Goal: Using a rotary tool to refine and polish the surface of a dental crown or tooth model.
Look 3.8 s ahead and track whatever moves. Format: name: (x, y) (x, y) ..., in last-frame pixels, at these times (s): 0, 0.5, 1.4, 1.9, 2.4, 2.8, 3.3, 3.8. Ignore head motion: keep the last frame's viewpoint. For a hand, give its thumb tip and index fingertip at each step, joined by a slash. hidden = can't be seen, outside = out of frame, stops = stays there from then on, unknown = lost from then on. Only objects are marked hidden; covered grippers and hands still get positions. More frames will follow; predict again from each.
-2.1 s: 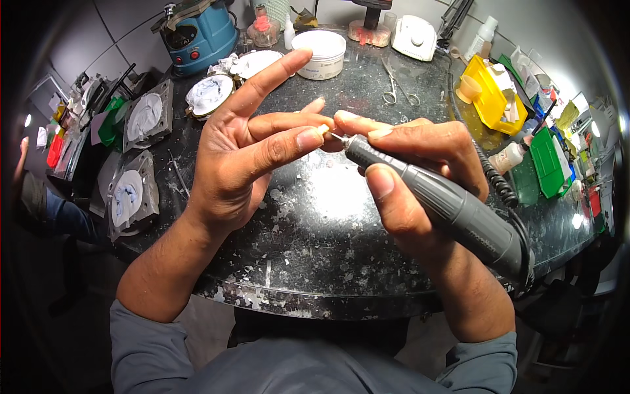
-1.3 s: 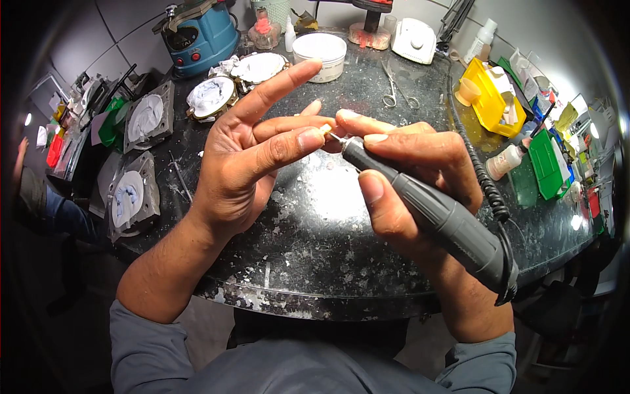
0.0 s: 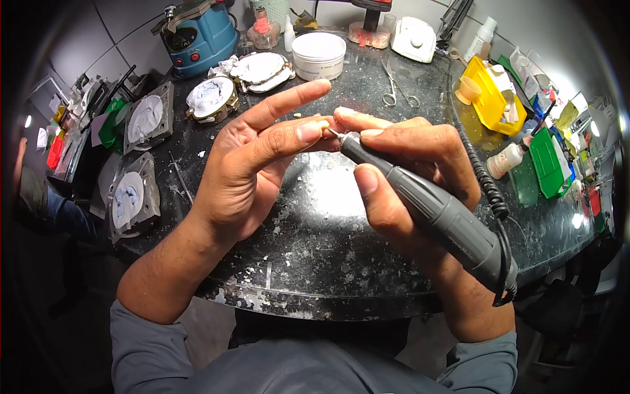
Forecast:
left hand: (310, 123)/(323, 87) (294, 118)/(322, 102) (300, 123)/(323, 100) (315, 134)/(327, 106) (312, 130)/(325, 104) (285, 117)/(316, 101) (291, 120)/(319, 101) (292, 121)/(318, 102)
right hand: (361, 172)/(376, 131) (362, 167)/(380, 128) (367, 170)/(381, 129) (370, 176)/(389, 134) (372, 167)/(388, 128) (367, 169)/(383, 126) (362, 168)/(378, 127) (360, 167)/(375, 128)

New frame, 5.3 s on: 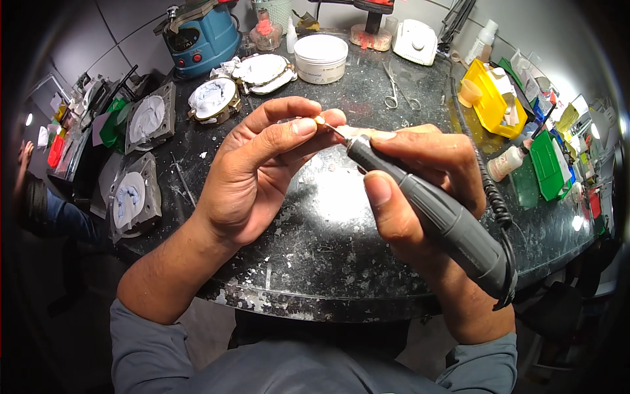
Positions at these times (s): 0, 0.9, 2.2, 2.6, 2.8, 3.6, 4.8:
grey rotary handpiece: (431, 207) (427, 197) (428, 196) (433, 162) (438, 164) (438, 157) (436, 194)
small ivory tooth crown: (320, 120) hidden (320, 124) (256, 143) (255, 145) (255, 145) hidden
small ivory tooth crown: hidden hidden hidden (297, 117) (297, 117) (301, 95) (331, 125)
left hand: (295, 121)/(316, 103) (314, 139)/(320, 113) (300, 130)/(319, 99) (258, 126)/(258, 122) (267, 121)/(262, 121) (296, 94)/(294, 90) (304, 124)/(322, 110)
right hand: (372, 176)/(394, 133) (371, 171)/(386, 129) (371, 168)/(380, 130) (374, 130)/(383, 113) (374, 131)/(385, 115) (375, 123)/(385, 106) (381, 162)/(395, 126)

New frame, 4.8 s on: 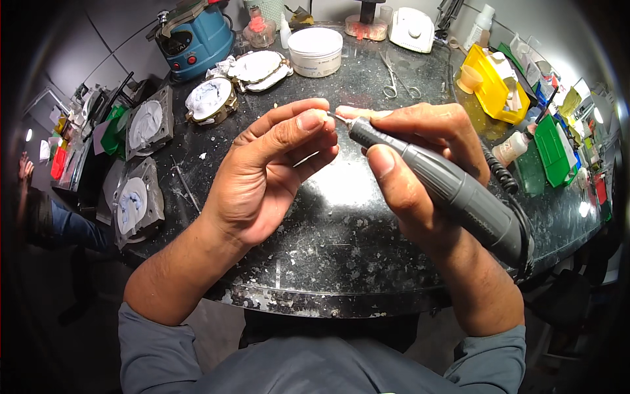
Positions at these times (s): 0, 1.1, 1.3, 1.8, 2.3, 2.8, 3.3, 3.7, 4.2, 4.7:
grey rotary handpiece: (438, 184) (440, 186) (440, 186) (440, 186) (442, 186) (447, 169) (445, 176) (448, 174) (445, 180) (446, 181)
right hand: (380, 152)/(392, 115) (378, 160)/(391, 124) (377, 158)/(391, 122) (373, 159)/(387, 124) (371, 154)/(381, 122) (376, 141)/(382, 118) (373, 146)/(378, 120) (382, 145)/(385, 119) (371, 147)/(379, 119) (375, 152)/(384, 123)

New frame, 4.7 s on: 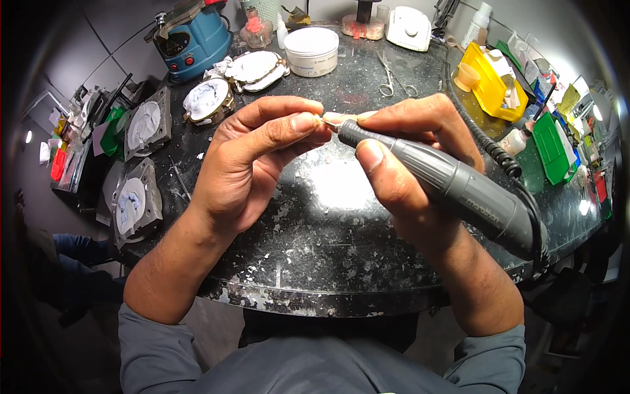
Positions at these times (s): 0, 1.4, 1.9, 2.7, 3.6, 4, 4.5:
left hand: (292, 118)/(313, 104) (290, 119)/(310, 105) (291, 119)/(308, 103) (292, 119)/(314, 105) (285, 107)/(305, 92) (296, 110)/(313, 97) (290, 119)/(315, 94)
right hand: (368, 149)/(376, 120) (368, 156)/(378, 122) (355, 154)/(373, 122) (373, 154)/(382, 121) (379, 155)/(388, 115) (373, 153)/(386, 114) (373, 148)/(388, 107)

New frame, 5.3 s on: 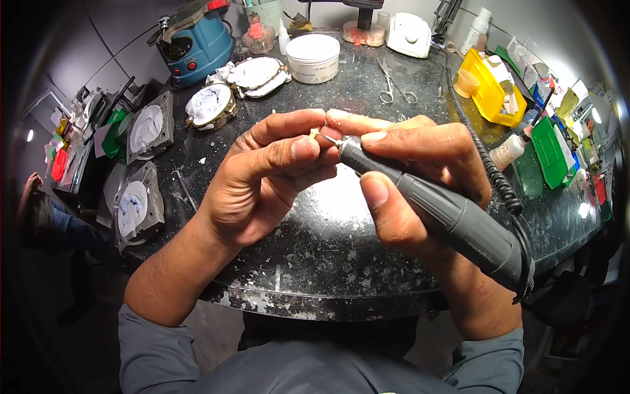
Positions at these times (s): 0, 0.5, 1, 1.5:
grey rotary handpiece: (436, 207) (440, 204) (444, 199) (442, 192)
left hand: (294, 139)/(317, 108) (296, 145)/(317, 114) (292, 151)/(314, 122) (294, 158)/(305, 130)

